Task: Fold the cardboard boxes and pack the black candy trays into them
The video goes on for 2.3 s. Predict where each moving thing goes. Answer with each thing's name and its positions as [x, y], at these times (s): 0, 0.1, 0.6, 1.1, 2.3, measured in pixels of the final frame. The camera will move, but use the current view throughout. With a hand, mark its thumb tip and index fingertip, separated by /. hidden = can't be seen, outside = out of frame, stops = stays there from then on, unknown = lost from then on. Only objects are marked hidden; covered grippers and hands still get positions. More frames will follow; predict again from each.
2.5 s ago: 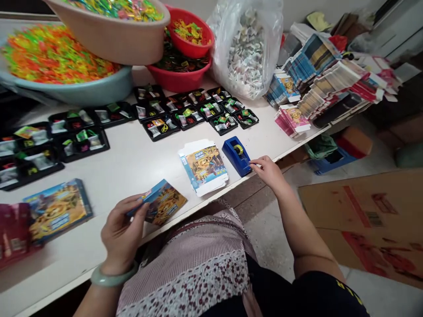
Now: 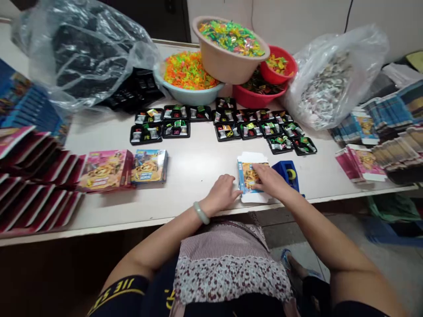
blue printed cardboard box: [253, 176] [253, 175] [246, 169] [209, 176] [202, 198]
left hand: [238, 191]/[235, 182] [246, 189]/[241, 182] [229, 171]/[238, 165] [193, 184]/[191, 172] [197, 188]/[195, 186]
right hand: [254, 185]/[250, 165] [253, 184]/[249, 162] [248, 173]/[246, 171] [217, 182]/[222, 162] [214, 186]/[215, 185]

